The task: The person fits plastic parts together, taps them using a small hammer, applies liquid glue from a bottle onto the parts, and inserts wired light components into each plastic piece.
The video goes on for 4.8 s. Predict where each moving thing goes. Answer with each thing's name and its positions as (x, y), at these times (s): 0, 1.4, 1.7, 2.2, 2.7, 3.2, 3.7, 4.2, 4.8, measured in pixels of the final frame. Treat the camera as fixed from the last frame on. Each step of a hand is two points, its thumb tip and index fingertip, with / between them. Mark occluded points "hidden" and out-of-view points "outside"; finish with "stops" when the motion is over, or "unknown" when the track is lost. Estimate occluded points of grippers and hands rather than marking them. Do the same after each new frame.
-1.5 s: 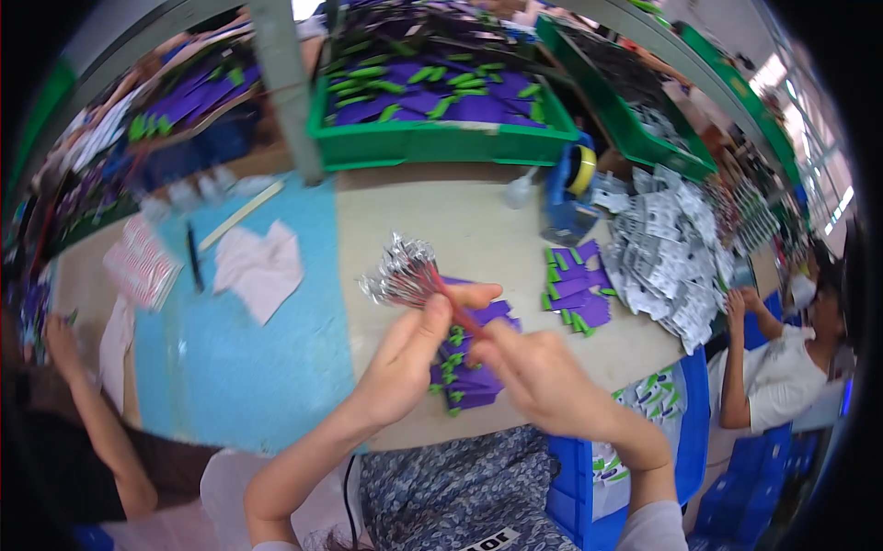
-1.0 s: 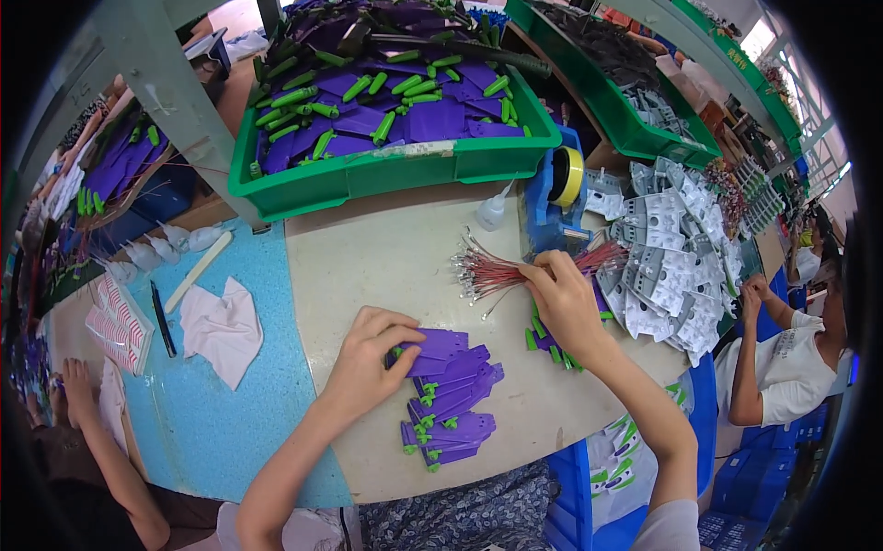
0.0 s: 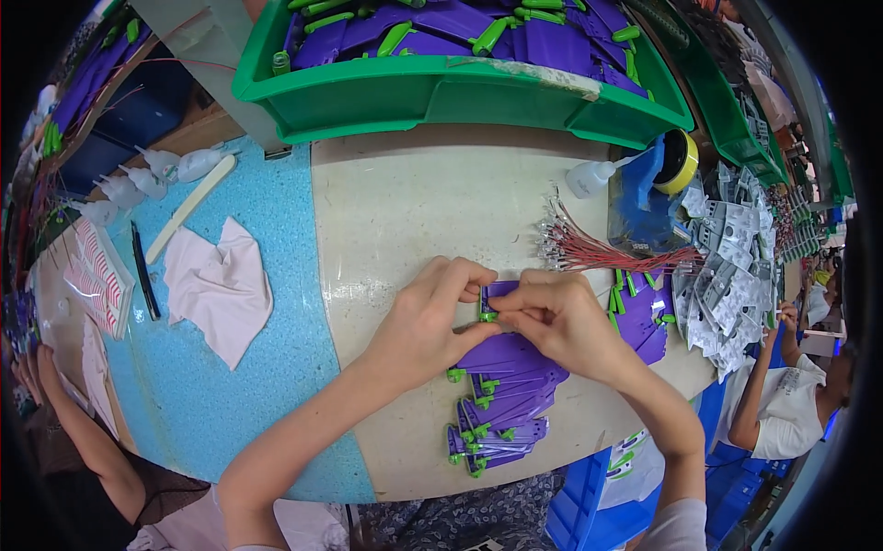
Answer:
purple plastic piece with green peg: (502, 295) (502, 285) (522, 278) (526, 287) (520, 286) (487, 263) (465, 252) stops
purple plastic piece with green peg: (494, 354) (494, 354) (494, 354) (494, 354) (494, 354) (494, 354) (485, 315) (492, 315) (506, 301)
single red LED wire: (497, 311) (512, 288) (523, 288) (542, 287) (560, 286) (538, 287) (510, 271) stops
single red LED wire: hidden hidden hidden hidden hidden (567, 206) (523, 296) (484, 327) (514, 299)
left hand: (491, 329)/(490, 278) (484, 342)/(471, 321) (484, 341)/(479, 316) (479, 343)/(459, 319) (487, 338)/(516, 263) (462, 325)/(477, 293) (462, 340)/(477, 310) (484, 349)/(483, 288) (483, 352)/(476, 319)
right hand: (510, 317)/(503, 308) (520, 292)/(532, 291) (624, 265)/(633, 251) (673, 248)/(671, 260) (517, 325)/(496, 305) (576, 210)/(580, 207) (535, 304)/(544, 294) (496, 332)/(489, 321) (518, 312)/(515, 304)

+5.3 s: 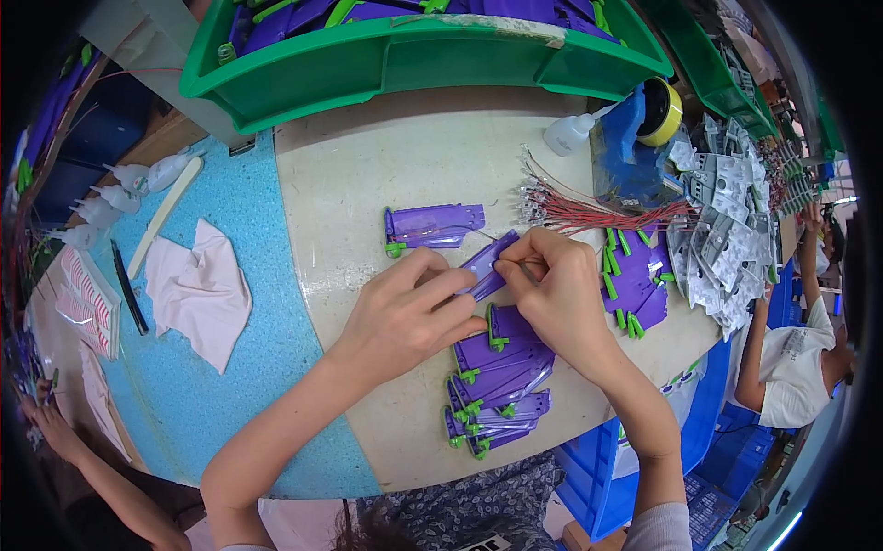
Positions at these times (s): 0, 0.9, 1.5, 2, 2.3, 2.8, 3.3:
purple plastic piece with green peg: (486, 269) (491, 266) (497, 265) (492, 272) (457, 281) (479, 212) (479, 212)
purple plastic piece with green peg: (513, 325) (513, 325) (513, 325) (513, 325) (517, 321) (524, 315) (481, 286)
single red LED wire: (499, 264) (542, 257) (543, 258) (508, 260) (521, 258) (541, 255) hidden
single red LED wire: hidden hidden hidden hidden hidden (537, 157) (473, 292)
left hand: (470, 326)/(455, 305) (467, 318)/(491, 242) (475, 321)/(494, 248) (475, 315)/(483, 256) (467, 310)/(463, 256) (497, 341)/(504, 313) (472, 324)/(466, 276)
right hand: (510, 267)/(518, 265) (637, 231)/(637, 250) (504, 312)/(479, 286) (516, 257)/(523, 254) (471, 284)/(483, 289) (547, 165)/(553, 162) (488, 294)/(484, 285)

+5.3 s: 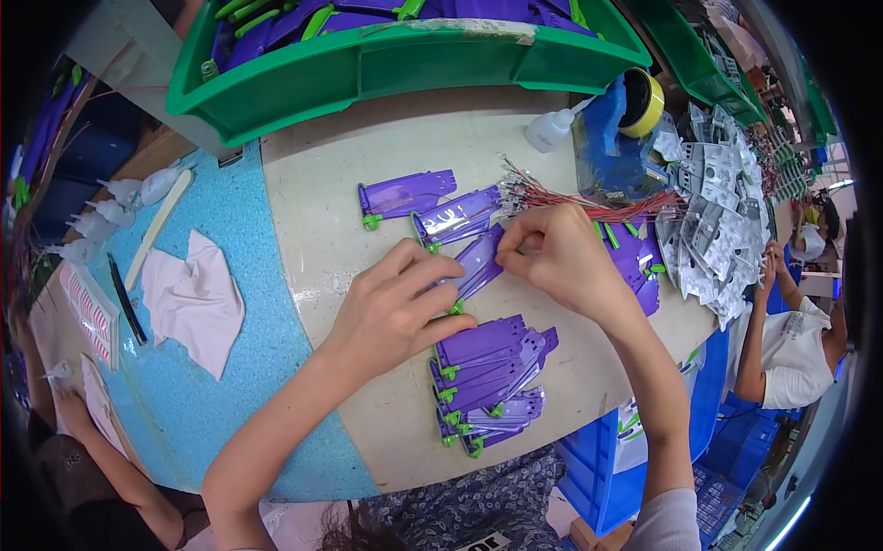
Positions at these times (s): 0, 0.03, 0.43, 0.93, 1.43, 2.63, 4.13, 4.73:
purple plastic piece with green peg: (476, 264) (477, 264) (464, 261) (462, 262) (480, 260) (459, 276) (440, 227) (440, 227)
purple plastic piece with green peg: (480, 339) (480, 339) (480, 339) (480, 339) (480, 339) (480, 339) (469, 290) (481, 266)
single red LED wire: (498, 259) (499, 259) (520, 257) (521, 257) (528, 257) (473, 271) hidden hidden
single red LED wire: hidden hidden hidden hidden hidden hidden (463, 307) (495, 260)
left hand: (465, 322)/(433, 305) (466, 323)/(434, 307) (457, 318)/(443, 297) (459, 319)/(455, 273) (463, 318)/(465, 266) (462, 312)/(453, 249) (469, 321)/(445, 295) (473, 328)/(451, 308)
right hand: (509, 258)/(512, 252) (510, 254)/(511, 250) (646, 171)/(649, 166) (618, 220)/(616, 237) (481, 303)/(463, 280) (477, 266)/(492, 265) (476, 315)/(465, 304) (504, 261)/(514, 256)

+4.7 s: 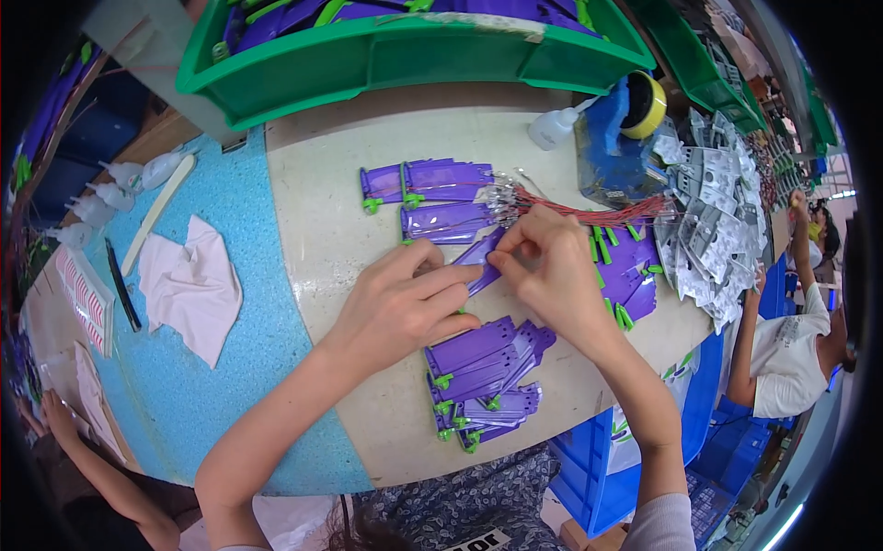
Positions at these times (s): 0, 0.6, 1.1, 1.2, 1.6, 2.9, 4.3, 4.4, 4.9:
purple plastic piece with green peg: (477, 263) (482, 268) (479, 267) (476, 267) (468, 266) (445, 233) stops
purple plastic piece with green peg: (469, 346) (469, 346) (469, 346) (469, 346) (469, 346) (463, 286) (478, 271) stops
single red LED wire: (491, 258) (536, 248) (533, 244) (534, 245) (532, 245) hidden hidden hidden hidden
single red LED wire: hidden hidden hidden hidden (532, 186) (459, 293) (496, 259) stops
left hand: (468, 324)/(446, 303) (461, 323)/(473, 261) (463, 321)/(475, 255) (464, 321)/(463, 282) (456, 310)/(470, 276) (461, 321)/(447, 285) (470, 324)/(468, 285) stops
right hand: (500, 258)/(509, 254) (636, 189)/(641, 208) (481, 306)/(462, 281) (482, 307)/(465, 279) (531, 193)/(535, 178) (469, 295)/(468, 284) (502, 263)/(509, 262) (503, 261)/(508, 260) (503, 258)/(515, 259)

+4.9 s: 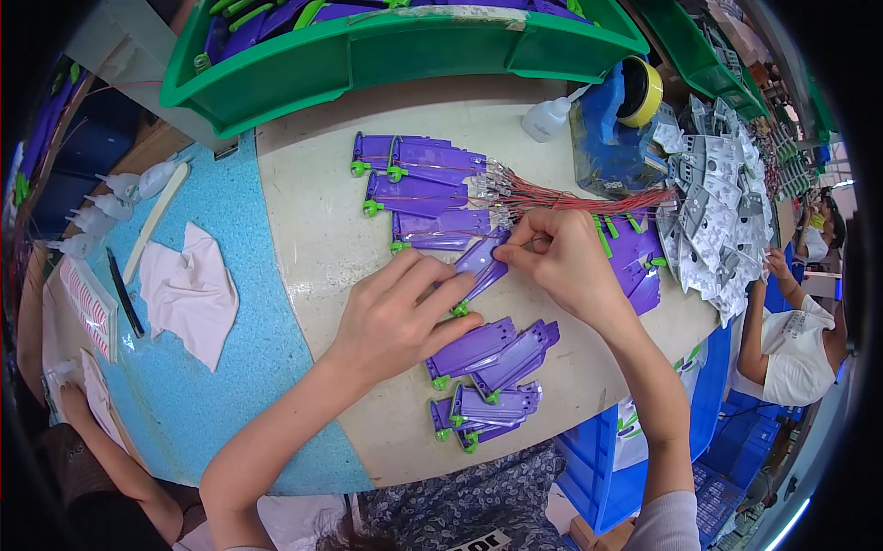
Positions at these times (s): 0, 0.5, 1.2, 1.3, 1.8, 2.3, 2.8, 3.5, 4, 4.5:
single red LED wire: (497, 253) (495, 252) (528, 281) (529, 268) (526, 267) (544, 237) (490, 265) (524, 275) (525, 276) (529, 234)
left hand: (466, 321)/(467, 283) (467, 315)/(479, 279) (460, 325)/(433, 307) (464, 325)/(433, 308) (462, 318)/(447, 290) (466, 322)/(473, 265) (474, 313)/(472, 257) (467, 322)/(451, 307) (463, 324)/(457, 299) (452, 318)/(474, 275)
right hand: (503, 253)/(516, 254) (503, 251)/(516, 254) (624, 171)/(630, 164) (670, 147)/(669, 154) (601, 225)/(602, 243) (488, 303)/(471, 284) (498, 254)/(512, 252) (533, 231)/(543, 226) (539, 235)/(551, 230) (565, 231)/(570, 219)

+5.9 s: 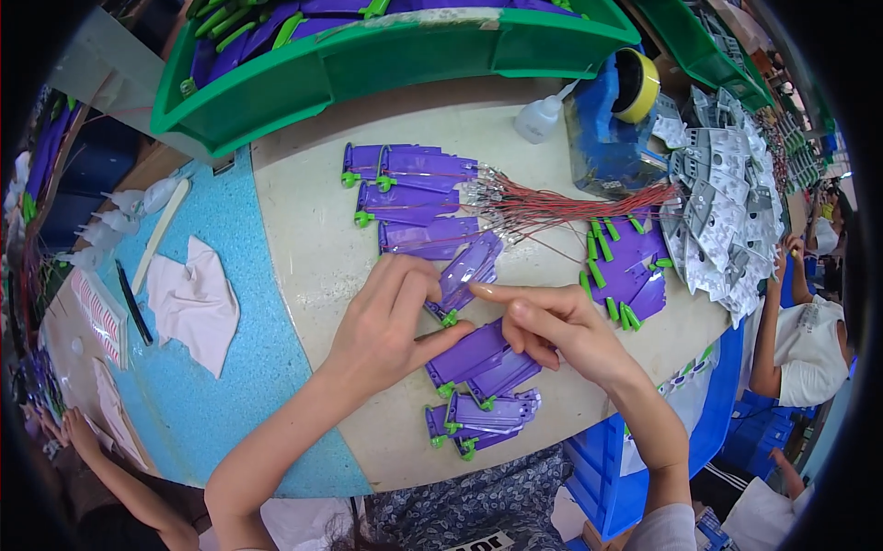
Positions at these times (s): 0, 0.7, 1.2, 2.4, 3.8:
purple plastic piece with green peg: (428, 238) (428, 238) (419, 232) (428, 213) (428, 213)
purple plastic piece with green peg: (466, 273) (465, 271) (471, 277) (452, 232) (452, 232)
purple plastic piece with green peg: (466, 353) (466, 353) (466, 353) (473, 279) (459, 285)
single red LED wire: (531, 237) (510, 238) (507, 228) hidden hidden
left hand: (460, 325)/(432, 295) (454, 318)/(472, 280) (451, 316)/(461, 249) (444, 307)/(440, 282) (466, 328)/(439, 298)
right hand: (514, 302)/(480, 289) (528, 240)/(521, 218) (517, 232)/(527, 228) (545, 180)/(549, 139) (475, 314)/(461, 307)

